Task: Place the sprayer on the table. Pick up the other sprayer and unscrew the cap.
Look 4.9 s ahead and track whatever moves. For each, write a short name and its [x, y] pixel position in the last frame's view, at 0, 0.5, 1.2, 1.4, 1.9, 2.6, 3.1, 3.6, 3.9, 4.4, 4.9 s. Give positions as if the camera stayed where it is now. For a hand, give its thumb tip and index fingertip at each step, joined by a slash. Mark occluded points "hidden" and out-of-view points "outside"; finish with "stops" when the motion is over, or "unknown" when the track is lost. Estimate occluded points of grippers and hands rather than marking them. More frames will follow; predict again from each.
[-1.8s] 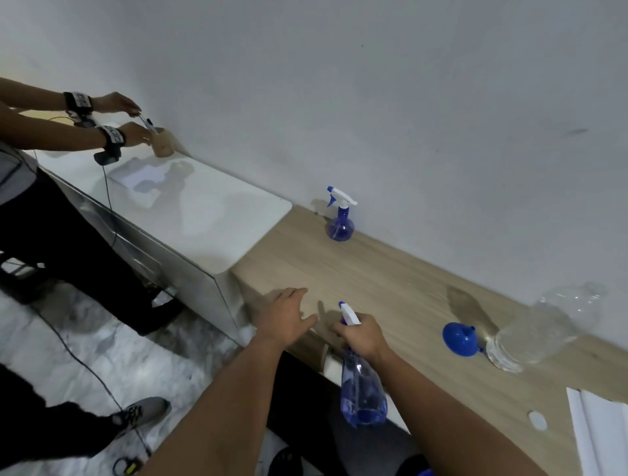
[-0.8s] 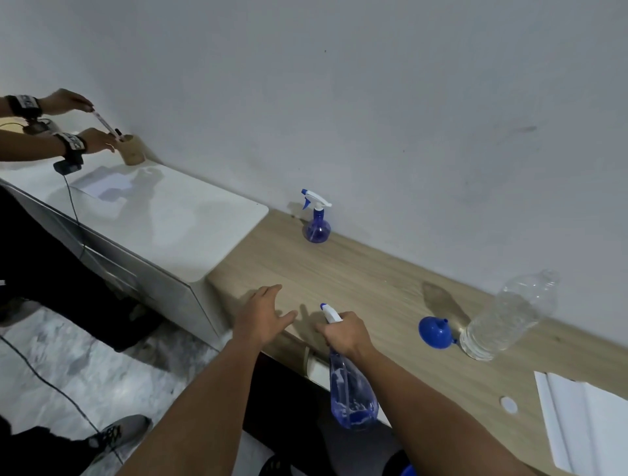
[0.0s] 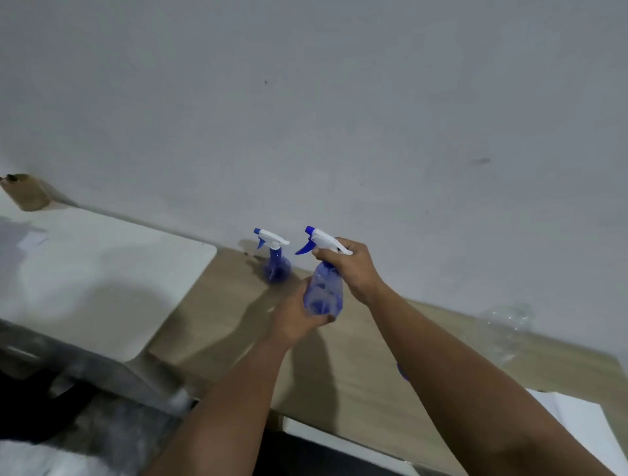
tall blue spray bottle: [324, 285] [322, 265] [317, 269] stops
short round blue spray bottle: [277, 268] [277, 268] [275, 267] [275, 267] [268, 271] [401, 387] [409, 421] [408, 421] [404, 418] stops
white and blue trigger nozzle: [272, 239] [272, 239] [272, 239] [271, 237] [266, 247] [409, 350] [425, 397] [425, 396] [424, 394] [426, 387] [424, 386]
left hand: [337, 318]/[323, 288] [325, 276]/[316, 258] [292, 281]/[287, 277] [276, 266]/[273, 265] [264, 267]/[267, 261] [396, 382]/[398, 385] [407, 420]/[408, 416] [405, 422]/[410, 420] [399, 418]/[400, 412] [397, 413]/[399, 405] [393, 411]/[396, 401]
right hand: [315, 255]/[319, 256] [324, 253]/[325, 248] [311, 235]/[319, 215] [273, 238]/[274, 222] [274, 253]/[273, 248] [404, 371]/[412, 364] [411, 411]/[423, 407] [410, 413]/[417, 402] [408, 412]/[414, 398] [404, 409]/[408, 391] [405, 406]/[406, 386]

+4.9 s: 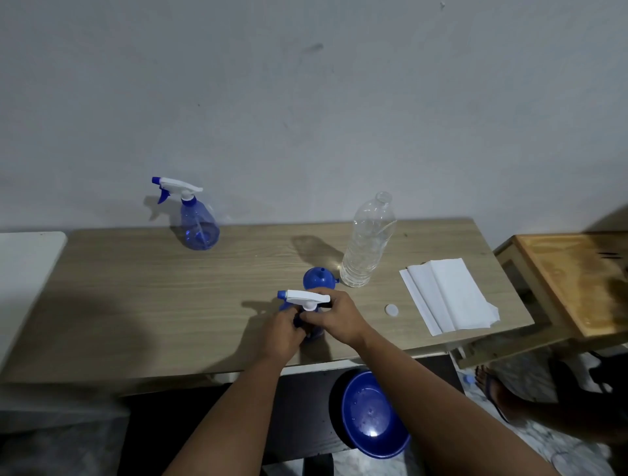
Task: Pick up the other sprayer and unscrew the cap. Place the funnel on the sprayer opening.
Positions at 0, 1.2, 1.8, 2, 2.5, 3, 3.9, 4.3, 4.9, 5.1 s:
white and blue trigger nozzle: [305, 298] [338, 217] [350, 301] [351, 296] [354, 306] stops
blue plastic funnel: [319, 280] [319, 280] [319, 280] [319, 280] [316, 282] [311, 283] [303, 293] [304, 298] stops
left hand: [301, 328]/[303, 318] [320, 322]/[310, 319] [320, 322]/[310, 304] [319, 323]/[310, 305] [309, 317]/[306, 311] [312, 318]/[306, 311] [308, 322]/[297, 326] [313, 329]/[302, 324] [322, 343]/[273, 280] [327, 336]/[287, 277]
right hand: [307, 320]/[305, 302] [347, 240]/[348, 245] [353, 312]/[361, 317] [356, 310]/[365, 310] [316, 277]/[319, 265] [306, 294]/[316, 274] [301, 316]/[311, 269] [300, 326]/[310, 272] [374, 269]/[398, 245] [351, 247]/[393, 213]

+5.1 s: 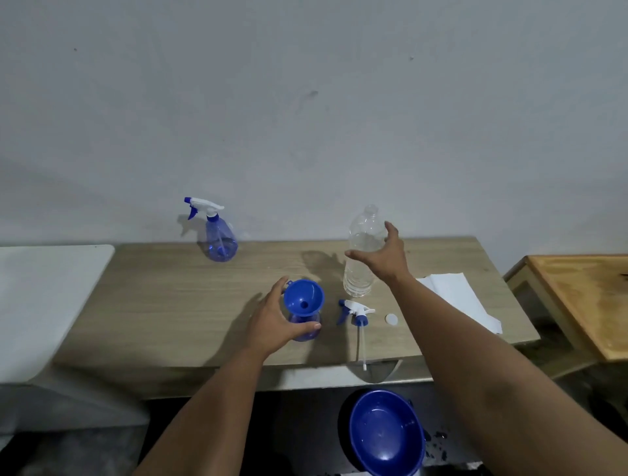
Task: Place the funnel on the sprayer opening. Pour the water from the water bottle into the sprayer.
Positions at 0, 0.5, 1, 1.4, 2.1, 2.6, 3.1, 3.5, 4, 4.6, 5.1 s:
clear plastic water bottle: [364, 251] [364, 252] [386, 244] [389, 266] [384, 357] [387, 361] stops
right hand: [345, 253]/[385, 226] [353, 250]/[373, 235] [375, 235]/[396, 226] [377, 244]/[400, 224] [357, 336]/[361, 312] [348, 340]/[350, 316] [349, 338]/[347, 318] [347, 338]/[347, 324] [347, 337]/[344, 328] stops

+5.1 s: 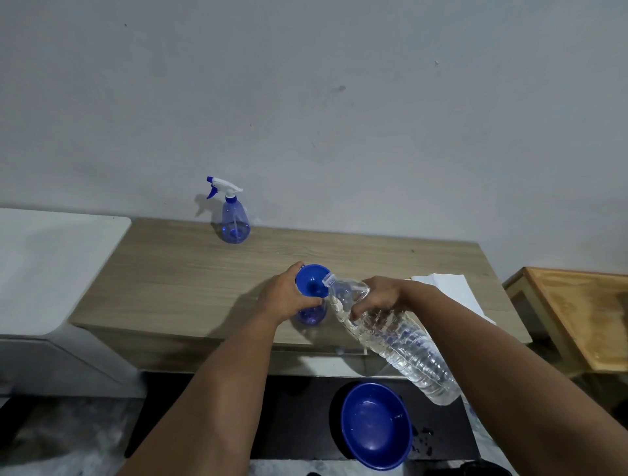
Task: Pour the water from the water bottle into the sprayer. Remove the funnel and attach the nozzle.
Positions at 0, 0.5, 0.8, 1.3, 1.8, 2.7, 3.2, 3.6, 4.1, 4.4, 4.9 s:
blue plastic funnel: [313, 281] [315, 281] [316, 281] [316, 278] [315, 278] [314, 281] [307, 275] [316, 275] [335, 261] [331, 270] [329, 272]
clear plastic water bottle: [394, 341] [383, 314] [402, 264] [391, 239] [377, 244] stops
left hand: [327, 305]/[302, 264] [328, 303]/[308, 267] [329, 304]/[305, 264] [324, 301]/[307, 265] [325, 301]/[302, 261] [324, 306]/[299, 260] [316, 314]/[304, 293] unknown
right hand: [352, 317]/[352, 311] [367, 293]/[368, 274] [392, 246]/[405, 227] [383, 224]/[406, 210] [365, 235]/[392, 219] [377, 282]/[379, 286] [296, 298]/[320, 277] [309, 296]/[319, 274] [328, 276]/[347, 262] [322, 284]/[342, 273] [340, 282]/[348, 282]

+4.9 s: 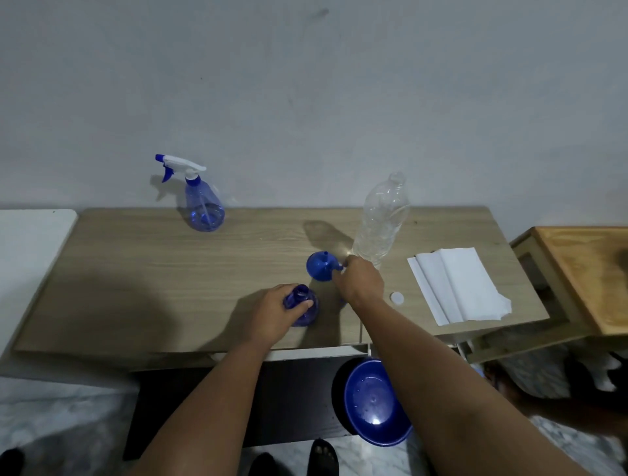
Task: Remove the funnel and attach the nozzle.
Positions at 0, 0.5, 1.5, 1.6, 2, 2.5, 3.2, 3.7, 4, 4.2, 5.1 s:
white and blue trigger nozzle: [354, 291] [352, 289] [305, 283] [303, 283] [303, 283] [301, 288] stops
left hand: [310, 305]/[306, 293] [305, 312]/[306, 293] [303, 312]/[307, 305] [300, 312]/[305, 303] [296, 313]/[302, 302] [289, 312]/[296, 310] [291, 316]/[293, 315] [299, 316]/[296, 316] [312, 318]/[302, 314] [306, 320]/[300, 318] [307, 316]/[300, 313]
right hand: [337, 272]/[345, 271] [357, 299]/[370, 300] [308, 299]/[303, 285] [306, 299]/[302, 285] [306, 300]/[303, 285] [306, 304]/[302, 290] [304, 303]/[301, 286] [301, 306]/[304, 286] [303, 305]/[306, 286] [301, 306]/[311, 290] [305, 306]/[307, 286]

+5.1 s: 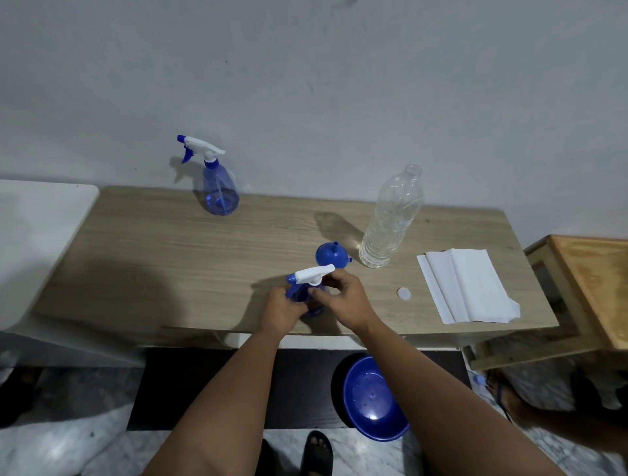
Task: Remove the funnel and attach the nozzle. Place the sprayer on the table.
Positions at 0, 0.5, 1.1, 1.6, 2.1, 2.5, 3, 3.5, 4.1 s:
short round blue spray bottle: [310, 302] [310, 303] [318, 296] [294, 337] [246, 349] [243, 346] [241, 347] [214, 304] [140, 190]
white and blue trigger nozzle: [311, 275] [312, 276] [330, 255] [254, 272] [201, 286] [198, 281] [194, 284] [174, 242] [100, 139]
left hand: [313, 303]/[306, 300] [314, 304]/[307, 301] [303, 309]/[281, 280] [196, 303]/[160, 285] [152, 308]/[115, 289] [150, 304]/[117, 285] [151, 307]/[117, 288] [174, 295]/[146, 269] [167, 206]/[147, 184]
right hand: [312, 292]/[316, 273] [308, 293]/[317, 276] [317, 277]/[334, 271] [250, 288]/[251, 295] [188, 308]/[199, 312] [188, 302]/[195, 304] [181, 301]/[197, 308] [170, 257]/[179, 254] [103, 164]/[117, 154]

